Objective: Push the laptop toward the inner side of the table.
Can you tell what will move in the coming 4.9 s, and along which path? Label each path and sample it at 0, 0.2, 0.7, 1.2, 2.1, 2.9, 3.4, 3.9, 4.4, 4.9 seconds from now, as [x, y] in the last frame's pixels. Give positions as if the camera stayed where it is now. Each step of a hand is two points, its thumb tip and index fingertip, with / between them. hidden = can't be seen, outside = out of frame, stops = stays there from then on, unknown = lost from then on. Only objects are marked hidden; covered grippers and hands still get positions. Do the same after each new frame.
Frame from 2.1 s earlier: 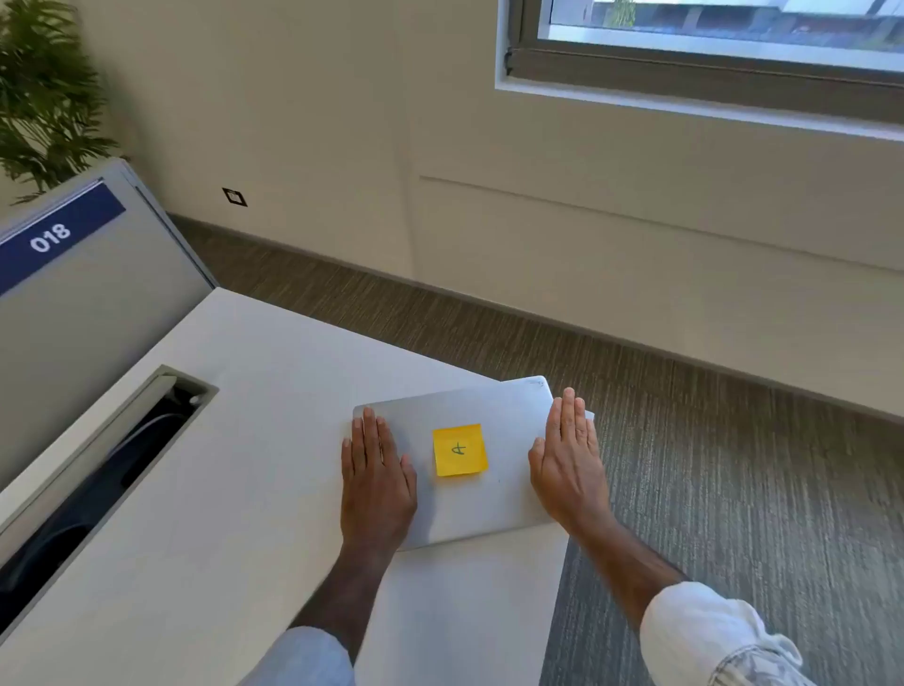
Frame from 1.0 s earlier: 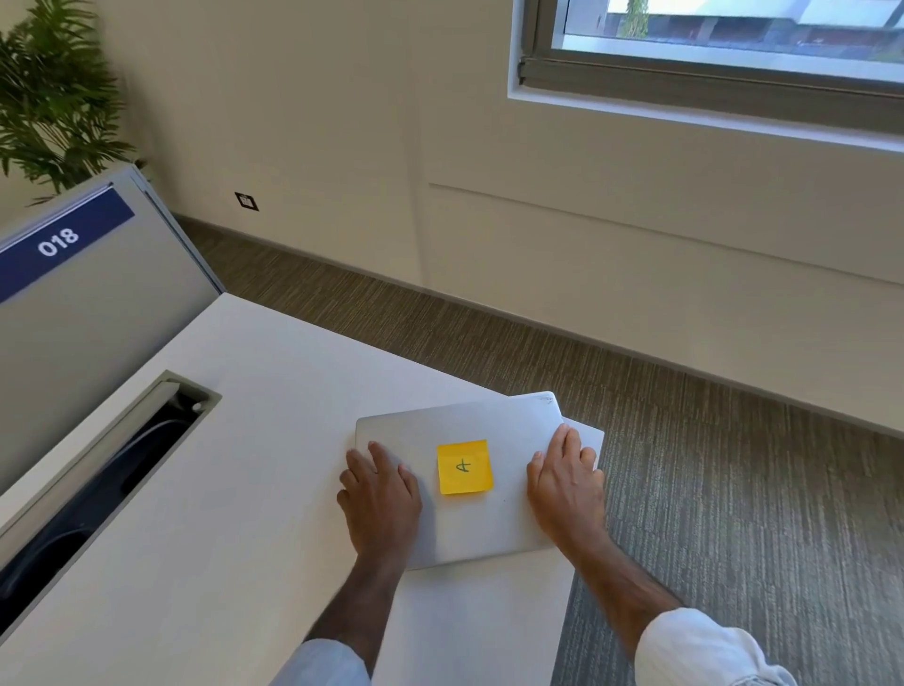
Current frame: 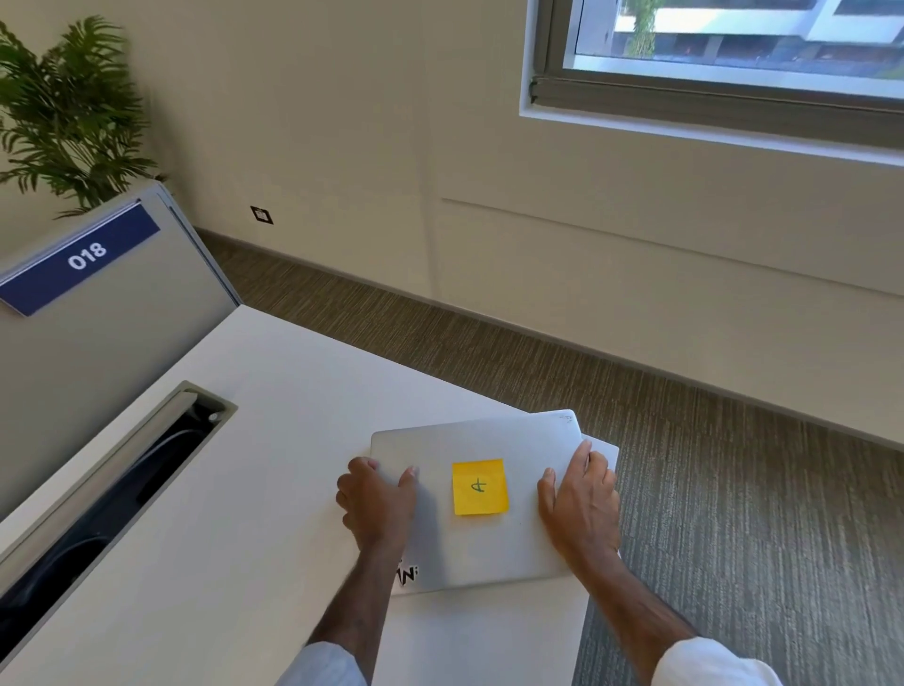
silver laptop with yellow sticky note: [480, 496] [480, 499] [477, 494] [454, 501] [353, 541] [204, 651] outside outside outside outside
left hand: [414, 469]/[378, 470] [414, 472]/[373, 472] [405, 462]/[378, 470] [375, 470]/[350, 481] [255, 525]/[230, 543] [59, 670]/outside outside outside outside outside
right hand: [551, 478]/[588, 458] [550, 473]/[588, 454] [550, 469]/[591, 444] [529, 471]/[571, 442] [431, 492]/[471, 454] [294, 570]/[343, 512] [168, 684]/[229, 604] outside outside outside

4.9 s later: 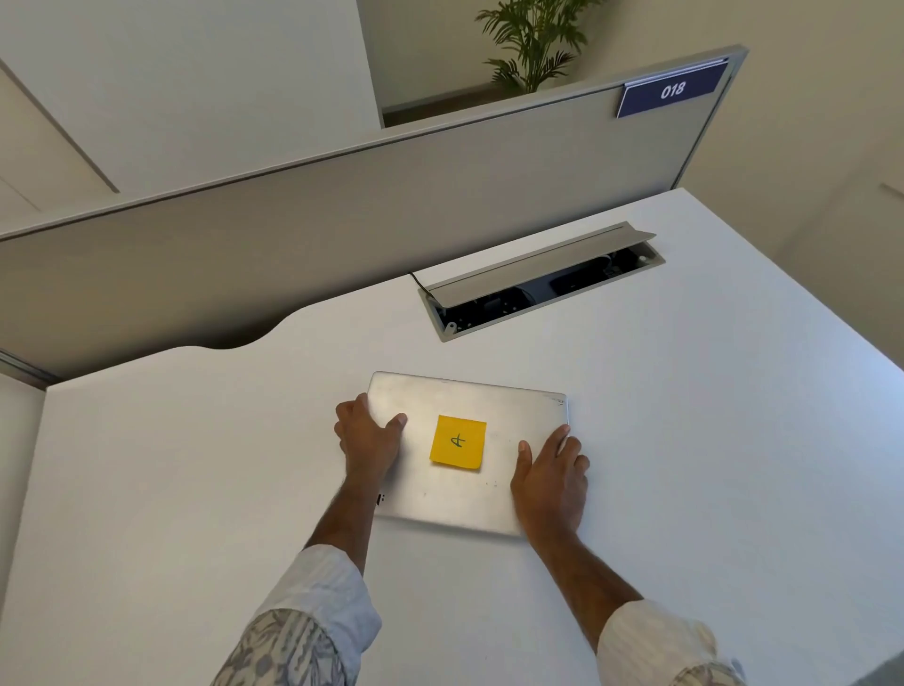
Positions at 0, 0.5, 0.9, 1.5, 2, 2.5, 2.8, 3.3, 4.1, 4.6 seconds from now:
silver laptop with yellow sticky note: [459, 450] [457, 449] [458, 450] [458, 450] [457, 451] [458, 448] [449, 452] [438, 465] [447, 471] [445, 473]
left hand: [402, 416]/[367, 401] [401, 418]/[367, 403] [400, 417]/[365, 403] [403, 421]/[362, 431] [406, 422]/[360, 429] [405, 419]/[358, 423] [392, 430]/[344, 440] [378, 462]/[330, 484] [383, 483]/[341, 501] [382, 485]/[340, 504]
right hand: [526, 452]/[567, 442] [526, 453]/[567, 444] [526, 451]/[566, 440] [524, 453]/[566, 439] [522, 450]/[568, 435] [523, 450]/[568, 429] [517, 439]/[556, 413] [500, 432]/[530, 397] [503, 439]/[527, 413] [501, 442]/[520, 420]

